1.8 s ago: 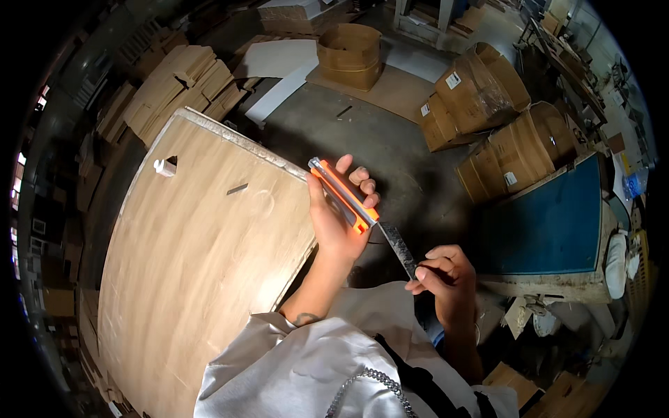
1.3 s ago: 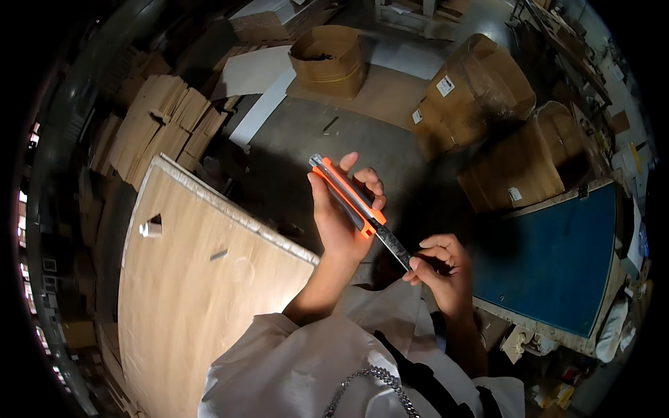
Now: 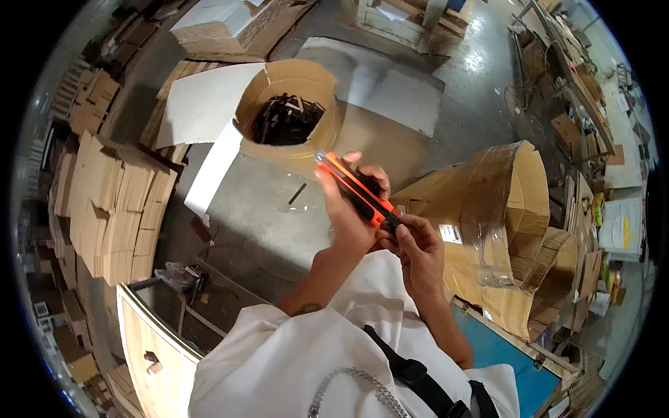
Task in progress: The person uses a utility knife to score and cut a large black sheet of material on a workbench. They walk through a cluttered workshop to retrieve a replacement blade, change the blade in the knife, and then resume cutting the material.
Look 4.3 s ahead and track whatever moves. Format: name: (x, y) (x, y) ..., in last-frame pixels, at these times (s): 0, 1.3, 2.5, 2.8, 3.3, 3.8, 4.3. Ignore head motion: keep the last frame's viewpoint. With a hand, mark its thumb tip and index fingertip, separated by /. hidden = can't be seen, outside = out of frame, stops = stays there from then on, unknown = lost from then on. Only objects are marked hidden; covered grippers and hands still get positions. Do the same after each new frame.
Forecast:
orange and black utility knife: (351, 189) outside (572, 62) (582, 71) (587, 70) stops
dark snap-off blade with black slider: (389, 219) (509, 5) (579, 69) (587, 78) (590, 74) stops
left hand: (314, 172)/(357, 156) outside (575, 58)/(573, 66) (584, 69)/(583, 75) (588, 65)/(588, 73) stops
right hand: (402, 228)/(398, 218) (512, 5)/(510, 8) (578, 68)/(579, 71) (587, 76)/(588, 80) (589, 72)/(591, 76) stops

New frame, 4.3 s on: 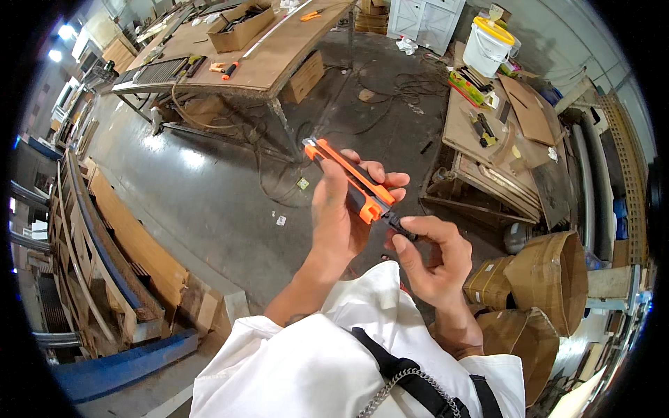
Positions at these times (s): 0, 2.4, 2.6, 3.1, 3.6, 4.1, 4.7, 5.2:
orange and black utility knife: (350, 181) (305, 192) (322, 188) (324, 177) (322, 173) (358, 160) (389, 70) (403, 22)
dark snap-off blade with black slider: (398, 225) (381, 223) (376, 216) (368, 194) (373, 199) hidden hidden hidden
left hand: (317, 166)/(356, 157) (333, 181)/(314, 161) (307, 164)/(327, 165) (288, 156)/(327, 156) (287, 157)/(328, 145) (337, 146)/(371, 140) (383, 61)/(399, 73) (397, 12)/(406, 22)
right hand: (394, 241)/(404, 222) (400, 238)/(397, 225) (392, 224)/(388, 216) (382, 199)/(379, 197) (371, 210)/(382, 200) (388, 199)/(391, 181) (394, 77)/(393, 80) (405, 22)/(400, 28)

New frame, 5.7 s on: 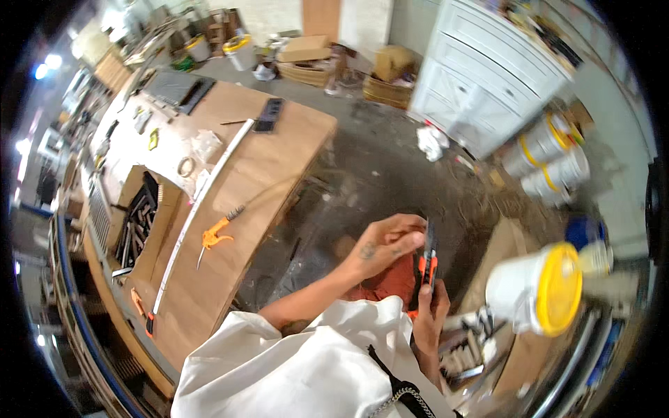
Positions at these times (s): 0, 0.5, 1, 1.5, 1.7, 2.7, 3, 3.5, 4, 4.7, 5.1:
orange and black utility knife: (428, 272) (438, 100) (369, 47) (289, 23) (256, 29) (213, 58) (214, 60) (212, 62) (213, 61) (213, 67) (211, 66)
black wood-grain panel: (172, 87) (172, 87) (172, 87) (172, 87) (172, 87) (172, 87) (172, 87) (172, 87) (172, 87) (172, 87) (185, 96)
left hand: (419, 236)/(422, 228) (414, 73)/(417, 80) (352, 37)/(356, 44) (238, 57)/(243, 61) (215, 71)/(205, 75) (196, 85)/(190, 85) (202, 78)/(194, 79) (203, 77)/(194, 79) (201, 75)/(193, 80) (185, 95)/(174, 100) (181, 96)/(174, 107)
right hand: (427, 284)/(419, 284) (442, 99)/(433, 105) (369, 44)/(368, 50) (286, 17)/(284, 25) (252, 24)/(249, 32) (213, 57)/(209, 63) (215, 61)/(211, 65) (215, 63)/(209, 66) (216, 61)/(210, 65) (219, 65)/(207, 69) (217, 64)/(205, 68)

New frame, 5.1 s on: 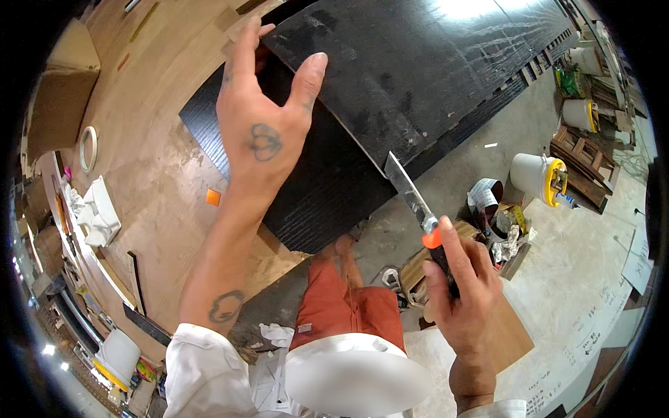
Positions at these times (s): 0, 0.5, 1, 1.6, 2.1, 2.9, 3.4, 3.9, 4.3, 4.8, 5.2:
orange and black utility knife: (437, 248) (443, 246) (440, 241) (424, 216) (437, 231) (441, 239) (445, 254) (446, 254) (426, 217) (435, 221) (441, 242)
black wood-grain panel: (418, 61) (419, 62) (420, 67) (416, 68) (418, 71) (423, 74) (427, 79) (425, 73) stops
left hand: (324, 61)/(272, 25) (320, 59)/(269, 30) (312, 55)/(273, 26) (312, 52)/(279, 24) (307, 50)/(276, 22) (314, 51)/(280, 22) (314, 53)/(281, 25) (313, 51)/(283, 25) (308, 51)/(276, 25) (305, 51)/(275, 23) (296, 54)/(267, 21)
right hand: (428, 268)/(444, 222) (437, 265)/(449, 218) (434, 259)/(444, 212) (429, 243)/(439, 195) (431, 248)/(440, 198) (435, 254)/(445, 206) (438, 255)/(445, 208) (433, 255)/(445, 207) (431, 245)/(440, 195) (436, 247)/(448, 197) (432, 250)/(444, 200)

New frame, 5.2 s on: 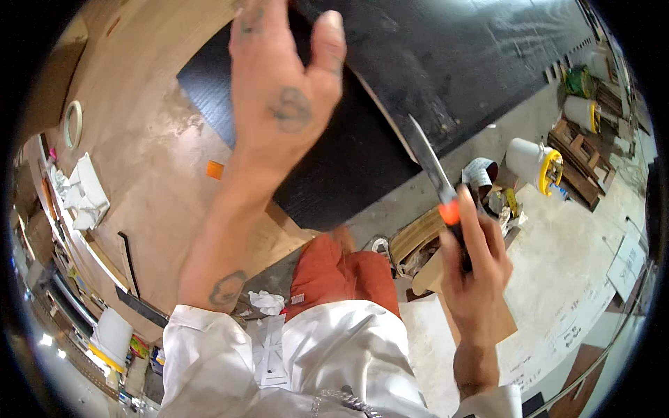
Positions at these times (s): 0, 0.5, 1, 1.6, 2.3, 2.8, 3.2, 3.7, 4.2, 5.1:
orange and black utility knife: (453, 222) (440, 197) (445, 225) (419, 247) (500, 241) (490, 206) (493, 190) (485, 199) (473, 196) (471, 179)
black wood-grain panel: (444, 52) (441, 49) (447, 50) (453, 43) (467, 32) (467, 32) (467, 32) (473, 36) (471, 42) (474, 43)
left hand: (326, 18)/outside (320, 14)/outside (326, 12)/outside (338, 10)/outside (397, 122)/(404, 85) outside outside outside outside outside
right hand: (442, 228)/(459, 181) (445, 224)/(461, 174) (443, 225)/(452, 166) (421, 248)/(410, 201) (501, 249)/(506, 202) (504, 192)/(461, 214) (493, 209)/(488, 170) (476, 222)/(499, 177) (490, 200)/(485, 157) (473, 192)/(480, 146)

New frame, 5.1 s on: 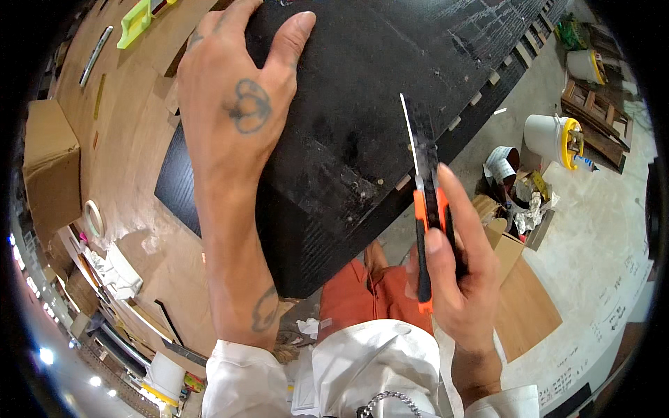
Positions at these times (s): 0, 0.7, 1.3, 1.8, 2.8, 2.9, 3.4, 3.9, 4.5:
orange and black utility knife: (432, 230) (436, 244) (427, 230) (427, 238) (488, 282) (494, 280) (500, 274) (479, 255) (486, 255)
black wood-grain panel: (387, 78) (387, 74) outside outside (472, 45) stops
left hand: (318, 22)/(258, 4) (314, 16)/(260, 2) (313, 48)/(279, 31) (309, 50)/(279, 34) (301, 56)/(298, 33) (293, 61)/(293, 38) (438, 228)/(456, 167) (429, 213)/(440, 175) (427, 183)/(441, 161)
right hand: (433, 246)/(442, 187) (436, 246)/(440, 187) (438, 243)/(438, 196) (435, 238)/(434, 193) (498, 264)/(499, 228) (509, 259)/(509, 223) (511, 275)/(509, 236) (480, 265)/(481, 219) (487, 264)/(485, 225)

